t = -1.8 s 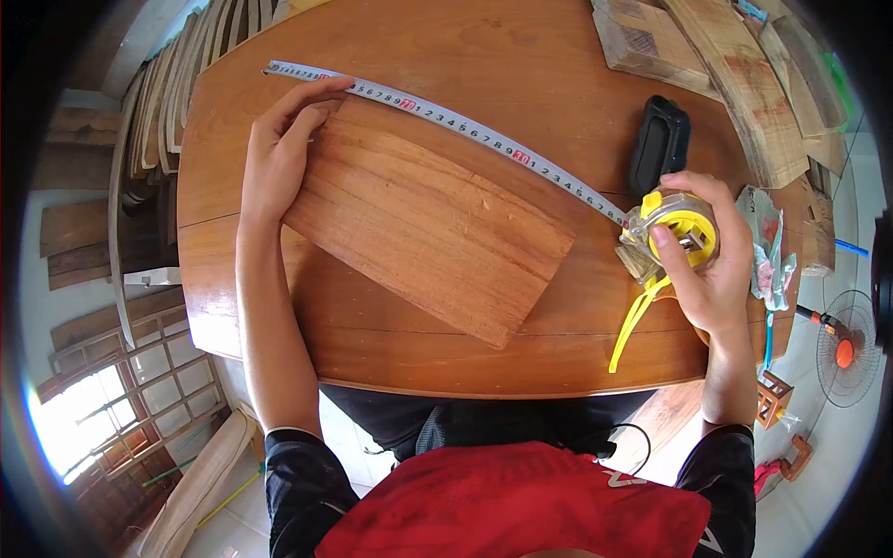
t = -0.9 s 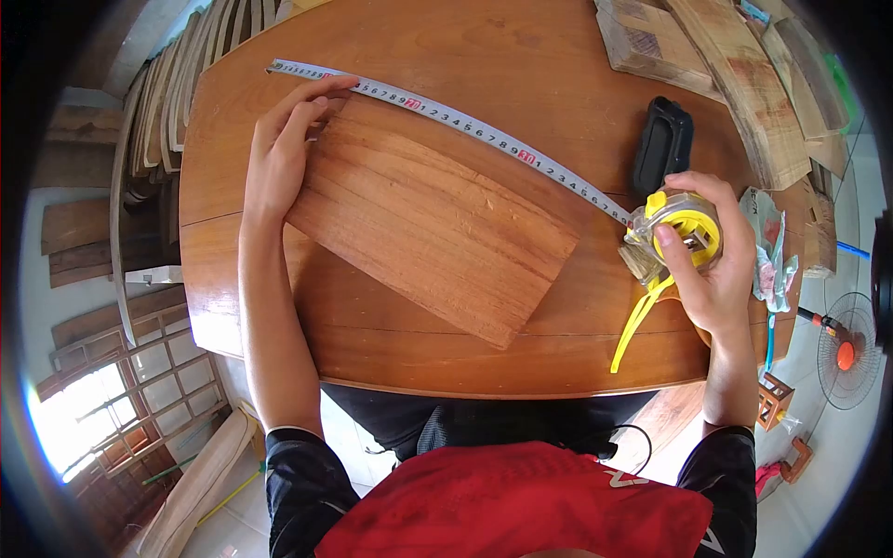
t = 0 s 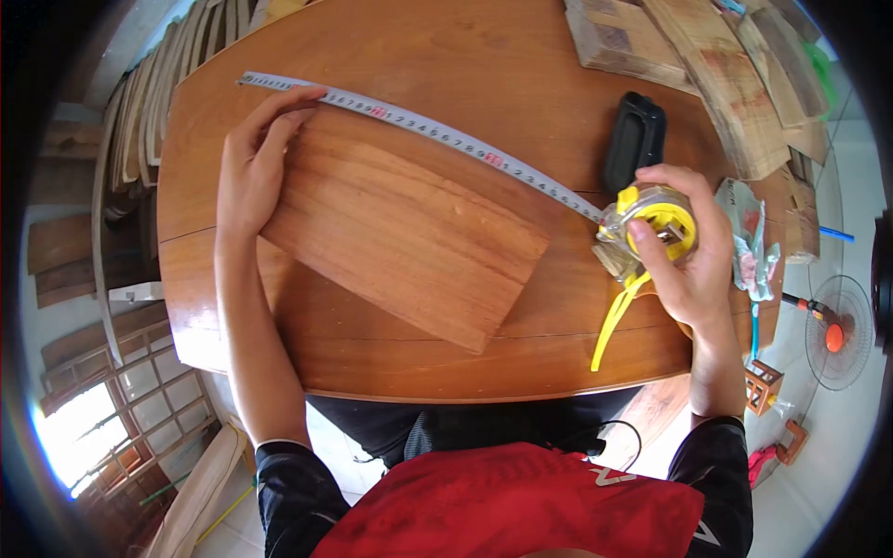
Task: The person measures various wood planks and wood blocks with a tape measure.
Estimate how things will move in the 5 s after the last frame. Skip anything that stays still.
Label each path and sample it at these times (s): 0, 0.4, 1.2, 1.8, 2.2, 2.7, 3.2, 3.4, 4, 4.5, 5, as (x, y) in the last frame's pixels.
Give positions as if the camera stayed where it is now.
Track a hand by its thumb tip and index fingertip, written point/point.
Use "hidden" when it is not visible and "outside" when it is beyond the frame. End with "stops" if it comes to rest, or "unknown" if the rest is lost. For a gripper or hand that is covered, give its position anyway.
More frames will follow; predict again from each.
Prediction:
yellow and clear tape measure: (647, 233) (649, 231) (645, 234) (642, 251) (632, 270) (624, 278) (622, 277) (624, 276) (628, 275) (645, 257) (643, 251)
left hand: (290, 113)/(316, 94) (291, 115)/(316, 93) (290, 114)/(319, 92) (294, 115)/(317, 94) (305, 117)/(316, 95) (311, 117)/(321, 92) (315, 125)/(320, 100) (314, 115)/(320, 98) (307, 112)/(317, 90) (288, 116)/(312, 99) (277, 112)/(310, 107)
right hand: (636, 222)/(646, 178) (635, 224)/(645, 179) (634, 228)/(648, 173) (620, 256)/(624, 196) (608, 280)/(600, 234) (600, 291)/(583, 253) (598, 293)/(586, 251) (598, 292)/(589, 251) (603, 286)/(594, 243) (643, 278)/(623, 213) (651, 251)/(617, 205)

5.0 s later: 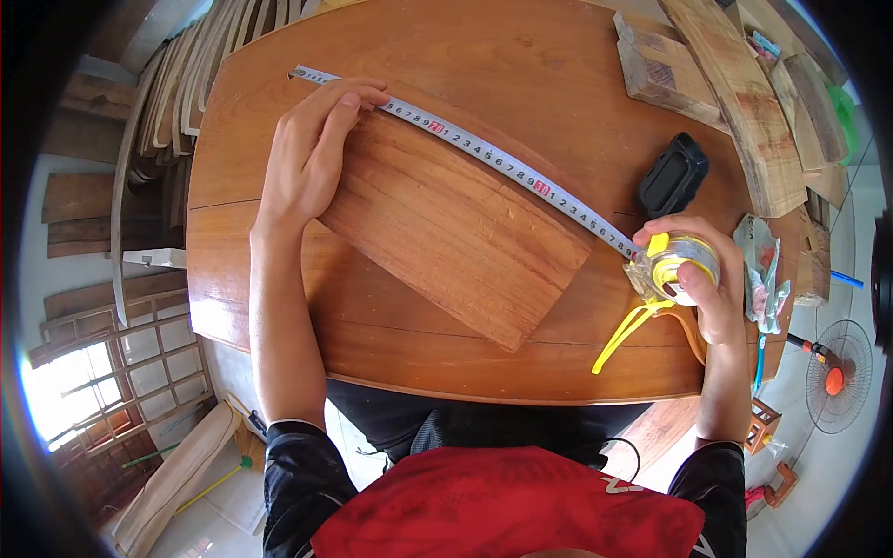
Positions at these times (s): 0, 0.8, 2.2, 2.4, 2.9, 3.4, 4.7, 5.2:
yellow and clear tape measure: (674, 269) (668, 287) (677, 274) (678, 268) (736, 245) (744, 233) hidden (843, 382)
thick reddish-brown wood block: (446, 225) (446, 225) (446, 225) (446, 225) (446, 225) (476, 225) (476, 101) (489, 94)
left hand: (349, 95)/(377, 97) (342, 78)/(374, 99) (349, 85)/(372, 94) (336, 87)/(345, 79) (511, 378)/(632, 271) (476, 342)/(605, 295) outside outside
right hand: (680, 271)/(652, 227) (647, 303)/(648, 253) (674, 282)/(654, 238) (682, 271)/(669, 222) (727, 234)/(734, 196) (743, 222)/(743, 189) unknown

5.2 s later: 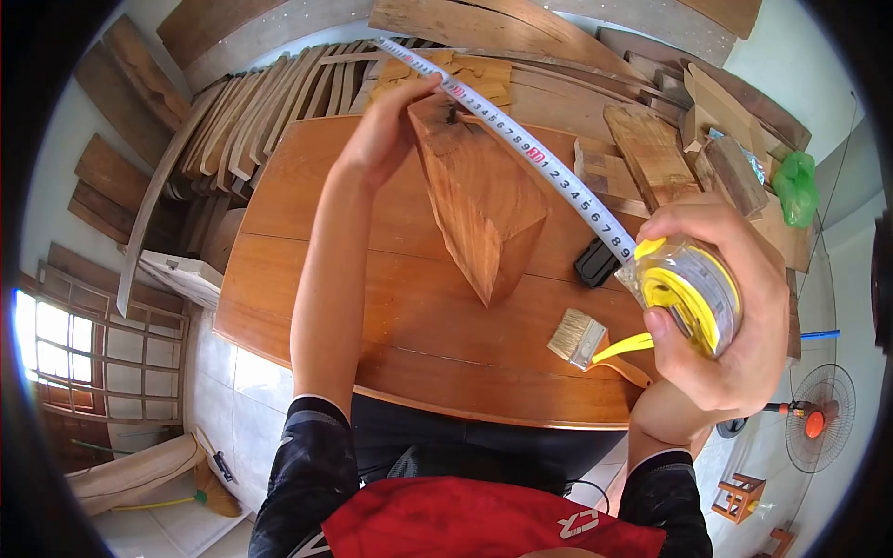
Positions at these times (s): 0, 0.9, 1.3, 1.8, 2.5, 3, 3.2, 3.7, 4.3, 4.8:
yellow and clear tape measure: (681, 293) (683, 337) (678, 327) (687, 320) (678, 335) (672, 340) (669, 346) (673, 338) stops
left hand: (424, 65)/(456, 94) (388, 83)/(434, 81) (395, 101)/(435, 80) (403, 105)/(443, 79) (398, 111)/(436, 84) (395, 112)/(437, 84) (395, 110)/(436, 81) (399, 110)/(440, 82) stops
right hand: (667, 327)/(661, 234) (659, 372)/(669, 280) (664, 361)/(663, 278) (674, 358)/(673, 269) (661, 373)/(661, 282) (652, 377)/(655, 290) (645, 380)/(652, 291) (654, 365)/(657, 286) (653, 366)/(657, 289) (664, 363)/(658, 283)

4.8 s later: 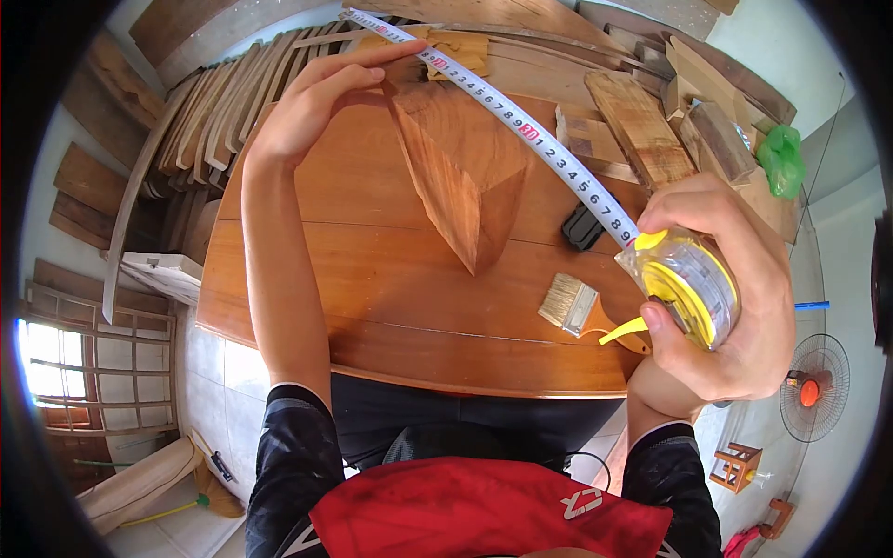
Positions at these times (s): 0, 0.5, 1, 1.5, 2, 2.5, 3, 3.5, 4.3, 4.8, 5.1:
yellow and clear tape measure: (681, 285) (692, 275) (779, 266) (785, 306) (761, 303) (740, 281) (676, 253) (614, 341) (590, 346) stops
small black plastic case: (587, 222) (587, 222) (587, 222) (601, 347) (261, 161) (265, 126) (255, 127) stops
left hand: (374, 71)/(418, 48) (373, 65)/(413, 39) (604, 296)/(599, 235) (577, 379)/(570, 342) (246, 170)/(246, 176) (279, 125)/(255, 118) outside/(420, 2) (333, 75)/(352, 64) (345, 89)/(364, 69) stops
right hand: (668, 316)/(658, 227) (682, 316)/(676, 216) (764, 291)/(770, 199) (772, 325)/(788, 235) (745, 325)/(773, 230) (725, 308)/(740, 214) (659, 280)/(669, 185) (576, 366)/(591, 267) (550, 368)/(550, 271) (558, 370)/(549, 274) (558, 370)/(549, 274)

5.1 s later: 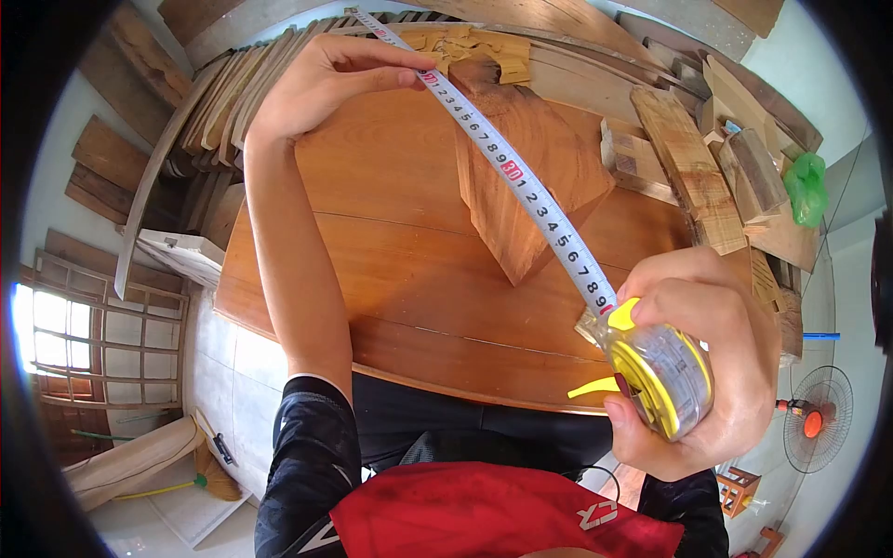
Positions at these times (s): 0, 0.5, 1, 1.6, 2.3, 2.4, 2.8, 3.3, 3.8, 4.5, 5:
yellow and clear tape measure: (650, 372) (658, 366) (727, 146) (591, 1) (593, 8) (592, 6) (579, 4) (567, 2) (561, 6) (561, 32) (571, 18)
left hand: (406, 78)/(428, 63) (402, 77)/(423, 65) (334, 36)/(346, 19) (359, 69)/(359, 70) (376, 74)/(373, 89) (375, 72)/(373, 91) (375, 75)/(370, 98) (366, 83)/(361, 106) (353, 90)/(349, 111) (362, 88)/(354, 111) (350, 78)/(338, 98)
right hand: (622, 397)/(641, 310) (629, 397)/(651, 307) (713, 161)/(738, 90) (594, 24)/outside (608, 31)/outside (605, 23)/outside (593, 20)/outside (583, 20)/outside (578, 19)/outside (582, 22)/outside (589, 25)/outside

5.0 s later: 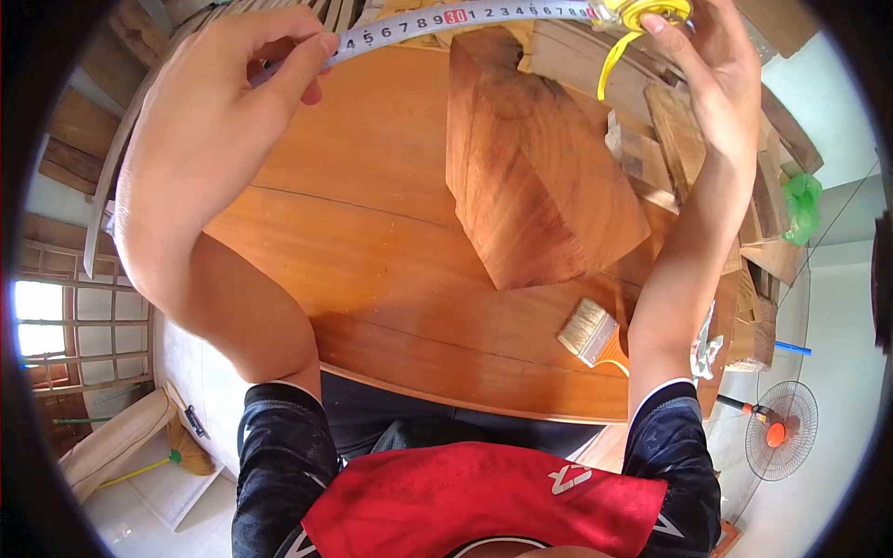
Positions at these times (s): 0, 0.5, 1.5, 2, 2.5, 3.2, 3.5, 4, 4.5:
yellow and clear tape measure: (640, 11) (805, 110) (769, 292) (783, 319) (761, 344) (741, 363) (736, 374) (729, 385) (728, 392)
left hand: (324, 45)/(307, 70) (390, 0)/(388, 12) (438, 11)/(447, 6) (429, 17)/(462, 15) (442, 27)/(462, 19) (431, 24)/(462, 9) (431, 25)/(462, 10) (433, 27)/(457, 8) (441, 24)/(464, 8)

